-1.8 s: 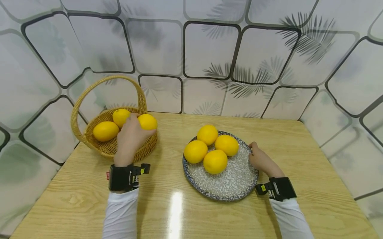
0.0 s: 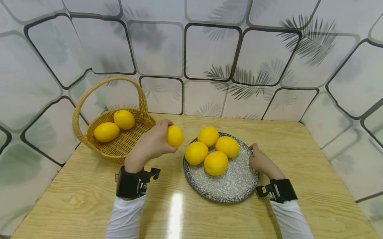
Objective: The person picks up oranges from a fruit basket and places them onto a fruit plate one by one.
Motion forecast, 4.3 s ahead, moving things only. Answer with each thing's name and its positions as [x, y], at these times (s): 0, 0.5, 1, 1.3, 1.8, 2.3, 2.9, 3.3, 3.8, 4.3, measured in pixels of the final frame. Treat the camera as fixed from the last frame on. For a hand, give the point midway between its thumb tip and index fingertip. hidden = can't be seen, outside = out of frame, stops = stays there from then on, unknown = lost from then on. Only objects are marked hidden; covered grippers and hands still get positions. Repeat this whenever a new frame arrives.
yellow orange: [174, 136] [182, 142] [193, 153] [195, 158] [200, 166] [202, 169] [206, 176] stops
yellow orange: [216, 163] [216, 163] [216, 163] [216, 163] [216, 163] [219, 164] [231, 172] stops
left hand: [175, 135] [183, 143] [191, 153] [196, 158] [201, 166] [204, 168] [207, 173] stops

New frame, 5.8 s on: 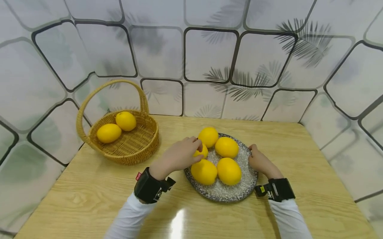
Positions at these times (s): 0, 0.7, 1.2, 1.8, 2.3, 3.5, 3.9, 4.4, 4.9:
yellow orange: [126, 121] [126, 121] [127, 121] [127, 121] [133, 124] [140, 131] [139, 133] [140, 130] [144, 128]
left hand: [202, 154] [154, 118] [131, 112] [127, 114] [135, 118] [143, 128] [143, 132] [142, 129] [144, 124]

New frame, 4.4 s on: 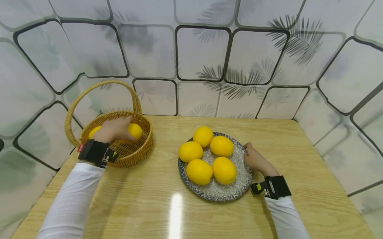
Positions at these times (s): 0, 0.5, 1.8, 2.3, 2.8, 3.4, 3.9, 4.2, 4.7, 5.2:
yellow orange: [132, 132] [136, 129] [158, 129] [174, 133] [189, 138] [208, 146] [215, 150] [216, 152] stops
left hand: [135, 130] [137, 126] [158, 129] [174, 134] [190, 138] [209, 147] [214, 150] stops

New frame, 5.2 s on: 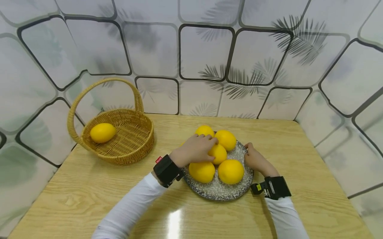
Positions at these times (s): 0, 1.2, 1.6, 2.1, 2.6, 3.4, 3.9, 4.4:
yellow orange: [103, 133] [103, 133] [103, 133] [103, 133] [103, 133] [103, 133] [103, 133] [112, 134]
left hand: [217, 151] [213, 150] [206, 149] [188, 143] [166, 135] [123, 125] [115, 129] [119, 130]

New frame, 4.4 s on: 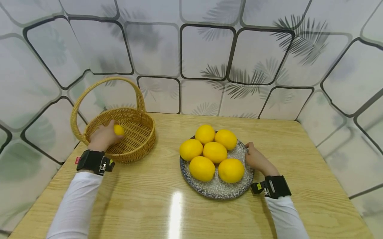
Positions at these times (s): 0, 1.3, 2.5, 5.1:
yellow orange: [114, 133] [125, 129] [170, 123] [242, 150]
left hand: [120, 128] [126, 129] [171, 124] [247, 149]

